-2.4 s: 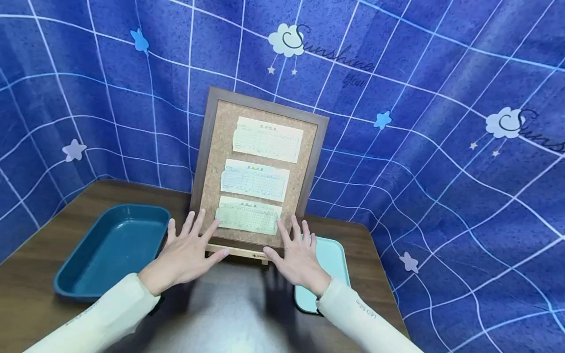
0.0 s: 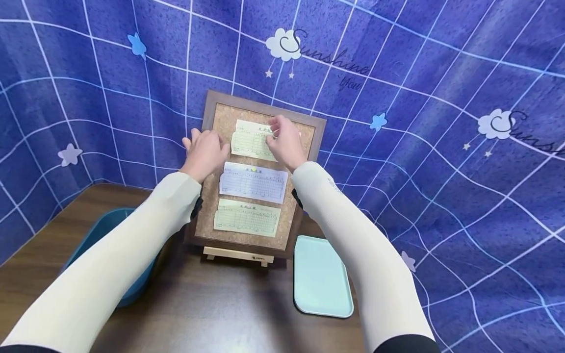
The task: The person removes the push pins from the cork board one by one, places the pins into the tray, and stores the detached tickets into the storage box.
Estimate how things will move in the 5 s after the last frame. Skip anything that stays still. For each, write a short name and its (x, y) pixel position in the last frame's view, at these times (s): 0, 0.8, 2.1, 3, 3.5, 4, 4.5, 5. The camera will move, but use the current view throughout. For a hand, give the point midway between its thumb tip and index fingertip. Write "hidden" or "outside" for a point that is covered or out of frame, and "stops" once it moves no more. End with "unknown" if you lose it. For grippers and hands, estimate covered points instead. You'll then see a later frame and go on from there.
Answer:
pale yellow paper ticket: (262, 142) (262, 142) (261, 142) (262, 141) (263, 141) (246, 133) (208, 128) (180, 128)
left hand: (218, 146) (224, 143) (227, 139) (227, 139) (225, 138) (204, 130) (162, 125) (127, 124)
right hand: (262, 130) (258, 128) (260, 129) (261, 130) (268, 130) (281, 131) (294, 142) (310, 156)

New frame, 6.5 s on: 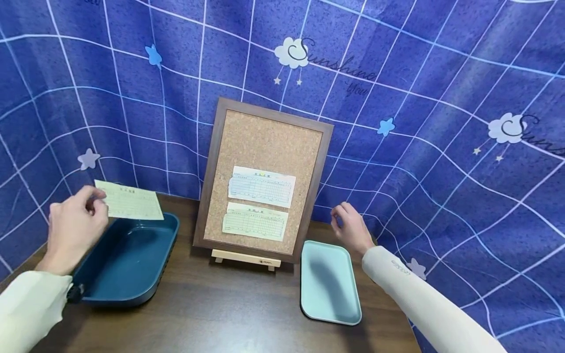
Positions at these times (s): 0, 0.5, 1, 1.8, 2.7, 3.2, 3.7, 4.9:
pale yellow paper ticket: (130, 201) (135, 237) (147, 248) (145, 244) (141, 250) (134, 252) stops
left hand: (94, 198) (107, 227) (121, 253) (112, 270) (117, 275) (139, 244) (176, 219) (221, 186)
right hand: (327, 217) (322, 241) (317, 257) (314, 276) (312, 278) (315, 260) (311, 241) (274, 187)

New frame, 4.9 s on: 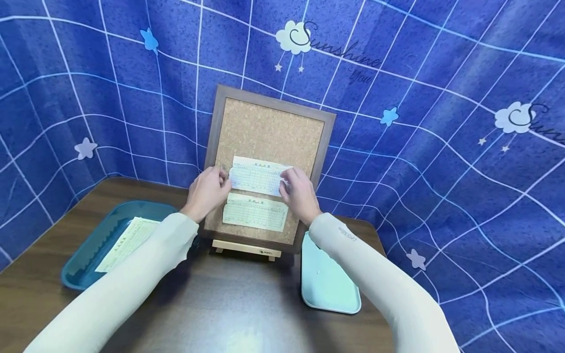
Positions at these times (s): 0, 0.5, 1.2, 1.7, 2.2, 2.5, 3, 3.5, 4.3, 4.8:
pale blue paper ticket: (261, 176) (261, 176) (258, 175) (256, 176) (256, 174) (253, 173) (236, 169) (216, 166) (175, 170) (158, 179)
left hand: (221, 177) (226, 173) (229, 171) (228, 171) (225, 168) (216, 165) (196, 163) (175, 161) (131, 166) (112, 177)
right hand: (275, 179) (257, 166) (255, 164) (254, 167) (254, 167) (260, 168) (277, 174) (293, 181) (314, 192) (318, 203)

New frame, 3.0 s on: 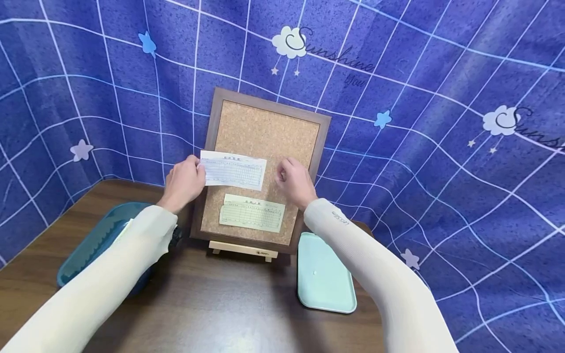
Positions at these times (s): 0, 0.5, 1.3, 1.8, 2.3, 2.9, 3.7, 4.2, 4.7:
pale blue paper ticket: (233, 171) (213, 167) (173, 171) (157, 180) (139, 202) (124, 235) (132, 249) stops
yellow push pin: hidden hidden hidden hidden hidden (320, 244) (311, 264) (310, 266) hidden
left hand: (193, 164) (173, 162) (128, 167) (110, 178) (93, 196) (88, 232) (105, 263) unknown
right hand: (273, 175) (290, 182) (310, 192) (314, 204) (317, 217) (311, 243) (307, 263) (307, 266) (308, 258)

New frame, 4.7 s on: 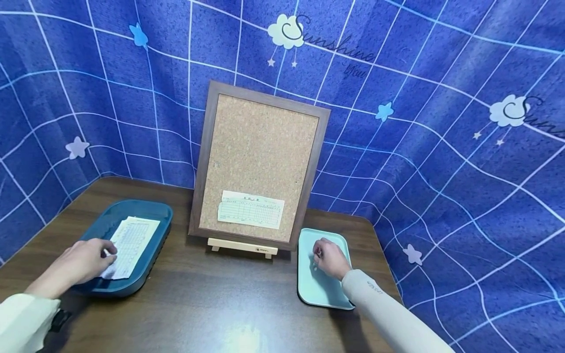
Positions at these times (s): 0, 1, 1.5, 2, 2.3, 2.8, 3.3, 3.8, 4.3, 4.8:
pale green paper ticket: (251, 210) (251, 210) (251, 210) (251, 210) (251, 210) (246, 209) (244, 210) (244, 210) (243, 212) (234, 209)
right hand: (309, 255) (298, 226) (279, 210) (255, 203) (250, 199) (245, 199) (244, 200) (243, 202) (244, 203) (249, 205)

